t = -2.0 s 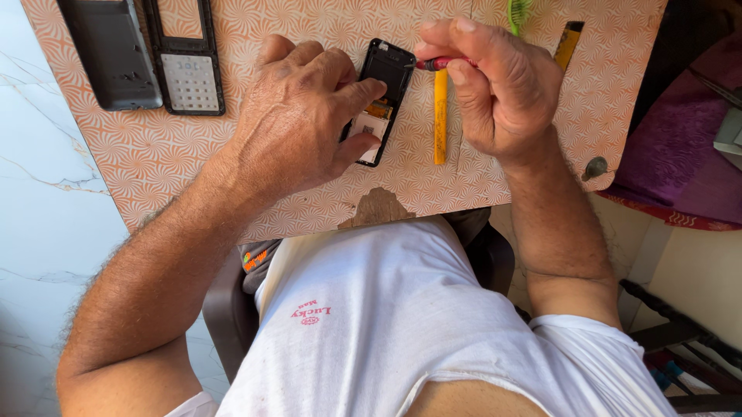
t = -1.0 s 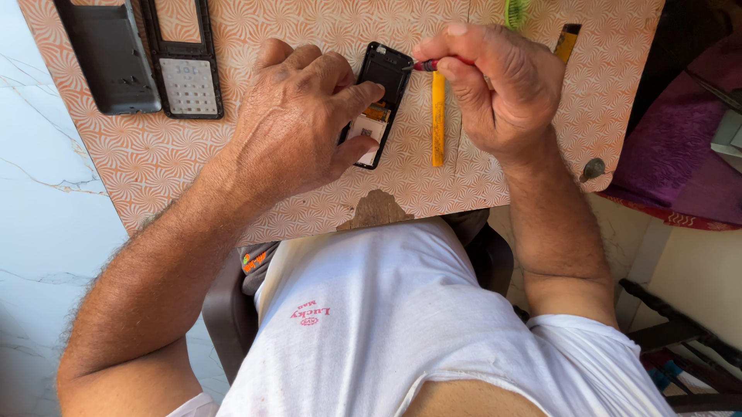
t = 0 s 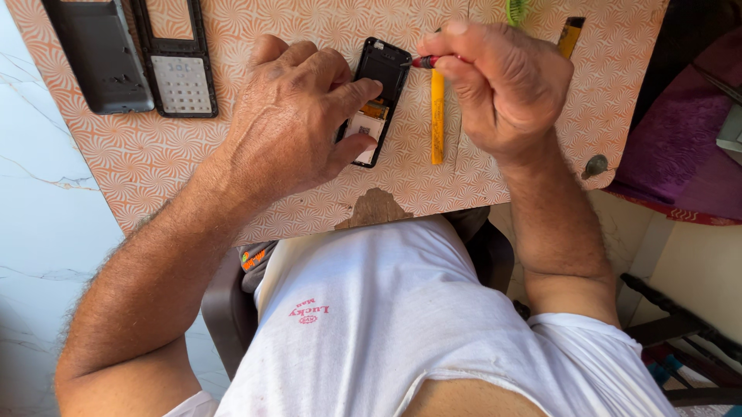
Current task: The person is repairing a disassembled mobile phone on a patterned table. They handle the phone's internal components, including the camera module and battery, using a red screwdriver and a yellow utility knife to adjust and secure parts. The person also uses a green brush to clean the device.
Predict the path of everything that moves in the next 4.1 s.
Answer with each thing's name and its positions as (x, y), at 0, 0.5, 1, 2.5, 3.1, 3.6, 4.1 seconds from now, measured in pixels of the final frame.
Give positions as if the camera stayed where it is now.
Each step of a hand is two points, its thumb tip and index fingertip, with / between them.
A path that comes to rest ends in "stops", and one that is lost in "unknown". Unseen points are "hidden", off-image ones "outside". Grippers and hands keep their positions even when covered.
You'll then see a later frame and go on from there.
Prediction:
right hand: (435, 64)/(447, 32) (440, 49)/(447, 18) (431, 62)/(444, 29) (438, 55)/(451, 30) (429, 67)/(454, 28) (429, 70)/(457, 28) (444, 52)/(458, 17)

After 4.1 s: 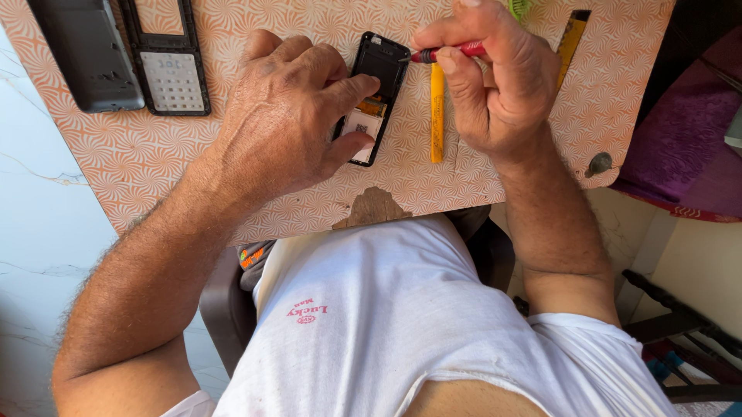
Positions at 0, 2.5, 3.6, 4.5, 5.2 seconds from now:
red screwdriver: (450, 52) (356, 132) (427, 71) (420, 87) (453, 50)
left hand: (364, 144)/(372, 84) (275, 68)/(279, 41) (334, 122)/(325, 117) (342, 105)/(322, 107) (354, 138)/(355, 88)
right hand: (444, 46)/(459, 10) (361, 139)/(393, 71) (427, 75)/(476, 4) (417, 101)/(474, 33) (441, 57)/(494, 1)

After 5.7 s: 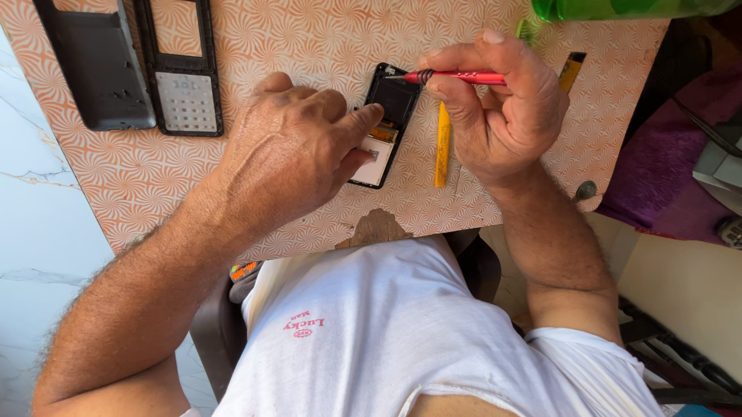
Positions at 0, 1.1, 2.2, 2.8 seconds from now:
red screwdriver: (454, 78) (447, 79) (422, 84) (431, 80)
right hand: (435, 80)/(472, 36) (428, 84)/(462, 42) (409, 95)/(429, 64) (426, 78)/(437, 47)

